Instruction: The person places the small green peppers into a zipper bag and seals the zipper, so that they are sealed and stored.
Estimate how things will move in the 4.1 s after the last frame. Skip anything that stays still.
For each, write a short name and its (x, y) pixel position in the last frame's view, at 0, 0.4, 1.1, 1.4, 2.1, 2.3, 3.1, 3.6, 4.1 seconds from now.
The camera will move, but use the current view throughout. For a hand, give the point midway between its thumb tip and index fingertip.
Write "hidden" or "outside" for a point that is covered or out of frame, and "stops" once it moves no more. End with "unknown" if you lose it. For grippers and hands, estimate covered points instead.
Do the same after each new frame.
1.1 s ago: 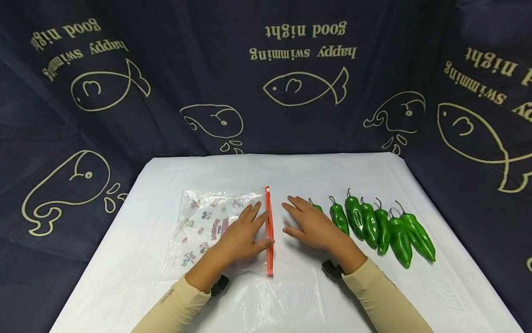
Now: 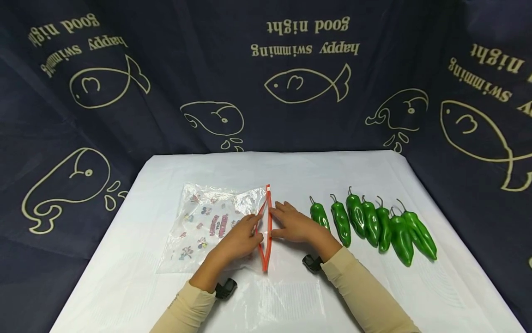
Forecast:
left hand: (262, 225) (257, 222) (248, 214) (245, 209) (243, 205) (243, 208) (246, 213) stops

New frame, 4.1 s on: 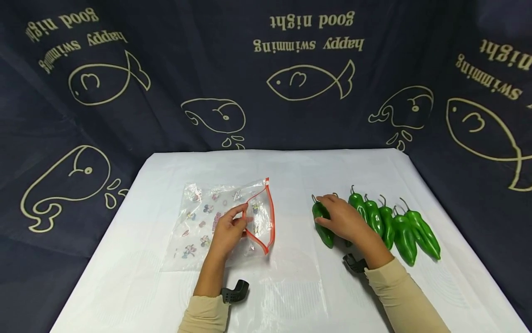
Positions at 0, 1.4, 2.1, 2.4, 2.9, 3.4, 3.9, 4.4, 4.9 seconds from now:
small green pepper: (322, 224) (300, 212) (270, 213) (266, 220) (264, 222) (262, 224) (258, 223) (255, 224) (256, 227)
right hand: (318, 209) (296, 200) (269, 202) (266, 210) (264, 212) (262, 214) (262, 214) (259, 216) (259, 217)

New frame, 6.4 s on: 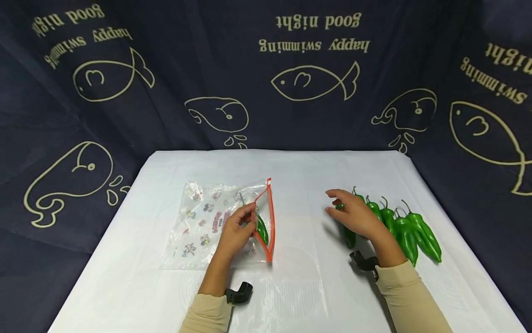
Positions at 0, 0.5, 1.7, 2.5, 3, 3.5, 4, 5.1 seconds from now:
small green pepper: (347, 227) (347, 227) (344, 222) (328, 217) (307, 212) (282, 214) (271, 221) (263, 222)
right hand: (327, 202) (349, 203) (341, 213) (327, 206) (309, 201) (285, 204) (272, 211) (267, 215)

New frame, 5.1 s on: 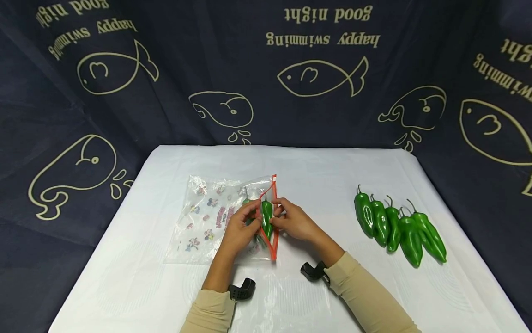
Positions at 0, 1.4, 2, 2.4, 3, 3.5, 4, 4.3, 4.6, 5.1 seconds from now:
small green pepper: (364, 214) (364, 214) (364, 213) (365, 213) (362, 215) (359, 215) (356, 215) (356, 215) (355, 214) (347, 211)
right hand: (271, 212) (300, 206) (344, 197) (362, 195) (361, 200) (356, 203) (350, 205) (353, 204) (353, 203) (347, 199)

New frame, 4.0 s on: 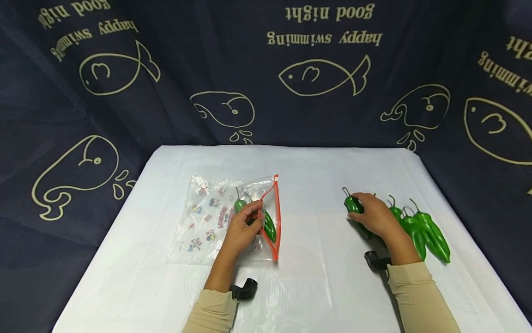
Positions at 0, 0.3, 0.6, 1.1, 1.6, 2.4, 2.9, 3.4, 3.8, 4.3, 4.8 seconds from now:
small green pepper: (358, 216) (358, 215) (357, 214) (349, 212) (330, 210) (292, 211) (276, 217) (274, 222) (270, 221) (266, 220) (263, 221)
right hand: (353, 205) (355, 204) (355, 203) (350, 199) (333, 198) (295, 199) (279, 207) (276, 214) (275, 214) (272, 216) (270, 218)

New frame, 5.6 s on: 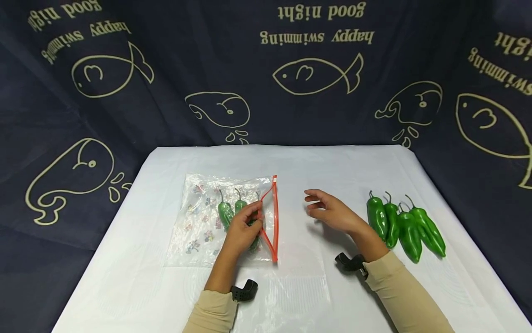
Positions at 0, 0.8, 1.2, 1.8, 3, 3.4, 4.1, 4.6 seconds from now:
small green pepper: (377, 218) (377, 218) (377, 219) (376, 220) (375, 219) (370, 216) (361, 212) (357, 210)
right hand: (307, 202) (368, 196) (375, 202) (375, 202) (373, 203) (367, 201) (358, 200) (353, 200)

